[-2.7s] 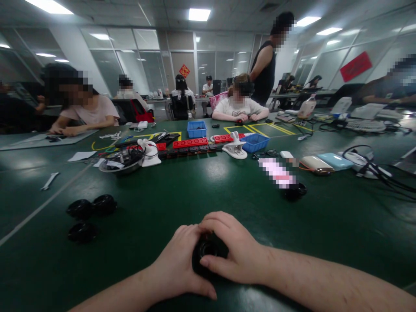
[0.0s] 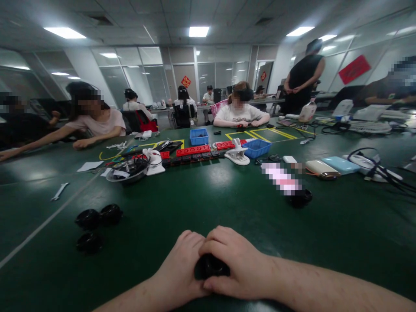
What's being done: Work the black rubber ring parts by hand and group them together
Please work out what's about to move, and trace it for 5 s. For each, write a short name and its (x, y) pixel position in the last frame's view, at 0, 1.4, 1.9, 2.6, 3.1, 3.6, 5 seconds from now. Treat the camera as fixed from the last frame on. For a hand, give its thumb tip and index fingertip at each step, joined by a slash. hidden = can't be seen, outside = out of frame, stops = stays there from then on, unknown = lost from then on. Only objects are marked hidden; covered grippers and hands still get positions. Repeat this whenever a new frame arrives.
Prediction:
left hand: (214, 282)/(211, 263) (210, 276)/(206, 257) (218, 292)/(214, 241) (209, 279)/(211, 260) (205, 274)/(219, 249) (208, 271)/(206, 261) (208, 273)/(209, 262)
right hand: (205, 292)/(201, 259) (208, 276)/(202, 259) (210, 277)/(192, 251) (207, 274)/(202, 263) (215, 274)/(197, 271) (204, 279)/(204, 250) (209, 274)/(204, 253)

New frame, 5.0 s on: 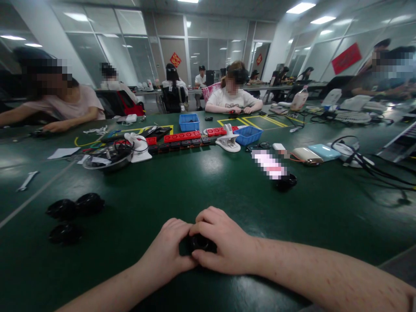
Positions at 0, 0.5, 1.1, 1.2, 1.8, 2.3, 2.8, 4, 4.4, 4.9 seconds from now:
black threaded ring fitting: (198, 246) (195, 257) (196, 252) (195, 251) (197, 250) (197, 246) (194, 253) (197, 254) (197, 253) (191, 252)
black hexagonal ring nut: (202, 243) (200, 254) (200, 249) (200, 248) (202, 247) (202, 244) (200, 252) (201, 253) (201, 250) (196, 250)
left hand: (194, 255)/(196, 246) (200, 276)/(204, 240) (202, 258)/(198, 242) (200, 261)/(199, 243) (204, 269)/(204, 229) (193, 254)/(195, 240) (197, 266)/(202, 237) (203, 282)/(206, 233) (202, 260)/(198, 243) (197, 265)/(200, 243)
right hand: (195, 257)/(190, 238) (199, 270)/(184, 258) (188, 272)/(184, 242) (191, 266)/(184, 246) (191, 277)/(184, 245) (194, 262)/(190, 243) (198, 270)/(183, 261) (194, 277)/(183, 251) (191, 273)/(188, 247) (206, 263)/(189, 271)

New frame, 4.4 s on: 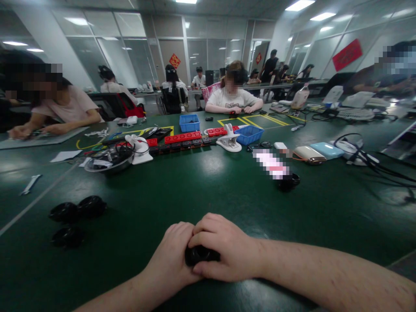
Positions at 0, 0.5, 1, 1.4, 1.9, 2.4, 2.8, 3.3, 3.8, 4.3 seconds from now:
black threaded ring fitting: (200, 255) (193, 254) (200, 252) (192, 253) (199, 252) (195, 242) (186, 220) (189, 220) stops
black hexagonal ring nut: (203, 252) (199, 252) (205, 250) (198, 251) (202, 249) (201, 236) (212, 201) (213, 211) (210, 217) hidden
left hand: (205, 262)/(200, 245) (200, 268)/(203, 245) (204, 264)/(199, 248) (197, 273)/(202, 254) (204, 288)/(206, 230) (200, 258)/(201, 240) (189, 229)/(191, 211) (193, 229)/(193, 214) (195, 229)/(192, 204) unknown
right hand: (194, 276)/(190, 250) (208, 266)/(191, 274) (194, 272)/(193, 247) (205, 263)/(191, 268) (192, 287)/(182, 242) (196, 260)/(189, 234) (209, 208)/(210, 200) (212, 223)/(205, 208) (205, 233)/(203, 208) (188, 226)/(185, 199)

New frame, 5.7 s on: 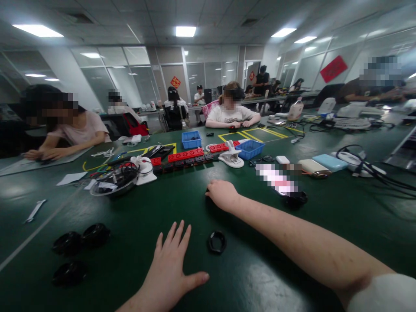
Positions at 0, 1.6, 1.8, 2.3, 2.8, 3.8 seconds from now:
black threaded ring fitting: (209, 192) (315, 194) (315, 197) (315, 201) stops
right hand: (208, 196)/(208, 190) (309, 193)/(306, 185) (308, 198)/(307, 189) (391, 248)/(348, 214) unknown

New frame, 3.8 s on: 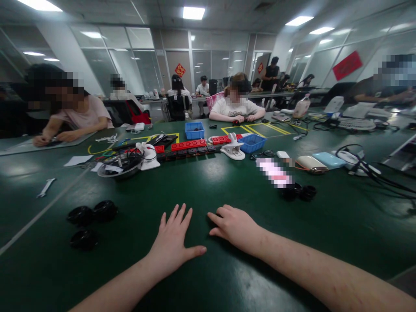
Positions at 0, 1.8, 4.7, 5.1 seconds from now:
black hexagonal ring nut: (216, 222) (331, 183) (309, 190) (309, 190)
black ring fitting with nut: (81, 216) (81, 216) (211, 226) (208, 246)
right hand: (210, 234)/(208, 215) (324, 178)/(326, 173) unknown

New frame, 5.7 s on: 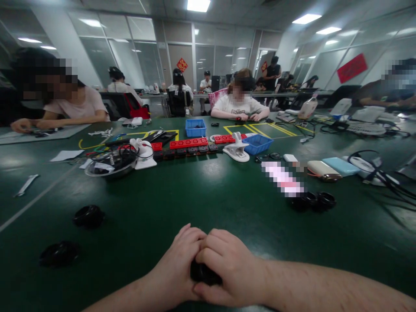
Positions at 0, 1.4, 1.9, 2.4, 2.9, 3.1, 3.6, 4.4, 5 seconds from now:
black ring fitting with nut: (204, 270) (191, 263) (191, 266) (204, 264) (193, 267) (193, 267) (203, 271) (202, 273) (191, 266)
left hand: (213, 291)/(213, 259) (203, 288)/(202, 272) (200, 292)/(209, 271) (207, 287)/(205, 258) (203, 288)/(208, 265) (203, 285)/(209, 263) (200, 289)/(203, 266) (201, 289)/(211, 259) (205, 291)/(204, 265)
right hand: (193, 292)/(200, 268) (202, 301)/(192, 291) outside (193, 290)/(196, 258) outside outside (196, 298)/(196, 274) (199, 307)/(188, 268) (209, 310)/(195, 307)

